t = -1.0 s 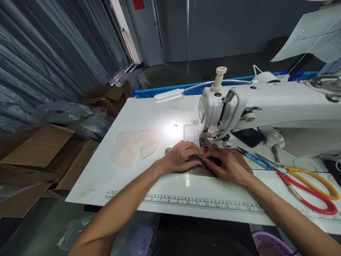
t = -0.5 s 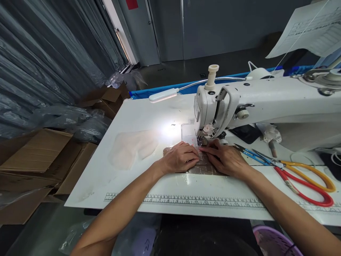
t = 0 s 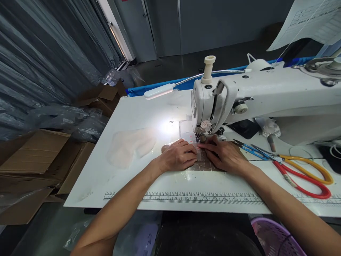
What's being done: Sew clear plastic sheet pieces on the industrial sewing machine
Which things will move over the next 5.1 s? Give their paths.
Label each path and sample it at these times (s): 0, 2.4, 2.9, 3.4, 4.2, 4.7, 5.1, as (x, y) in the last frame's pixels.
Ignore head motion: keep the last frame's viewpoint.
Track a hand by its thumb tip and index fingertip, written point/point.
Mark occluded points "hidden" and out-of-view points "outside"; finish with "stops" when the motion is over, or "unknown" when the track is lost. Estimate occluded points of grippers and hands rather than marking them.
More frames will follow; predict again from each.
clear plastic sheet piece: (191, 145) (186, 137) (172, 150) (171, 151) (180, 134) stops
blue thread snips: (253, 151) (253, 151) (253, 151) (253, 151) (247, 149) (251, 151) (230, 164)
left hand: (197, 158)/(195, 161) (192, 141)/(189, 143) (168, 153)/(165, 159) (155, 162)/(159, 161) (176, 134)/(174, 139) (182, 143)/(182, 143) (181, 142)/(181, 144)

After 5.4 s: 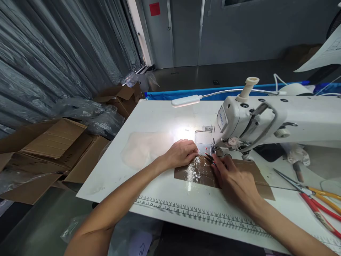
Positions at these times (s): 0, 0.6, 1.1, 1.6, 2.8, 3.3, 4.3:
clear plastic sheet piece: (198, 147) (183, 136) (179, 133) stops
blue thread snips: (212, 161) (220, 167) (232, 177) stops
left hand: (198, 154)/(196, 156) (181, 129)/(178, 125) (171, 113)/(172, 116) (168, 116)/(169, 117) (180, 120)/(175, 112) (177, 119)/(172, 113) (170, 116)/(169, 112)
right hand: (216, 167)/(213, 156) (189, 160)/(188, 138) (190, 126)/(189, 128) (195, 124)/(190, 124) (190, 131)/(186, 129) (194, 127)/(197, 125) (199, 123)/(194, 122)

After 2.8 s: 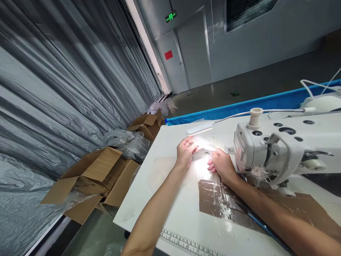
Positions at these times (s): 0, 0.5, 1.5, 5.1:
clear plastic sheet piece: (202, 154) (203, 152) (202, 151) (218, 187)
left hand: (198, 144)/(193, 136) (195, 144)/(190, 137) (188, 141)/(187, 137) unknown
right hand: (211, 154)/(207, 152) (214, 150)/(218, 147) (219, 146)/(215, 144) unknown

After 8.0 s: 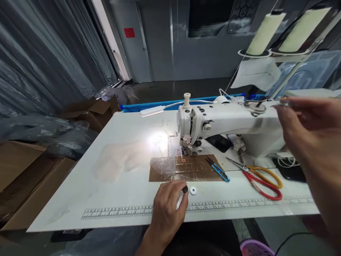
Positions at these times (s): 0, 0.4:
empty metal bobbin: (284, 105) (260, 101)
right hand: (272, 118)/(280, 105) (260, 111)/(257, 101)

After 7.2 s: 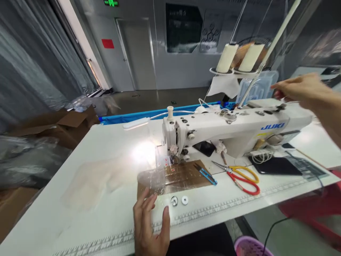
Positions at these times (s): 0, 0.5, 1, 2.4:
bobbin with white thread: (185, 201) (185, 201) (186, 199) (170, 203)
left hand: (163, 210)/(158, 197) (178, 212)/(175, 197) (176, 209)/(174, 197) (171, 206)/(168, 197)

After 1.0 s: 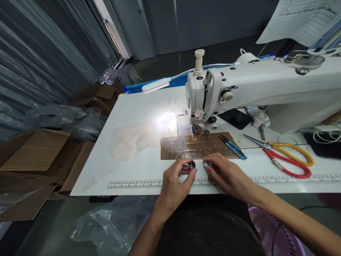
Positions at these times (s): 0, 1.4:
bobbin with white thread: (206, 165) (190, 165)
right hand: (209, 169)/(203, 164) (202, 163)/(199, 165)

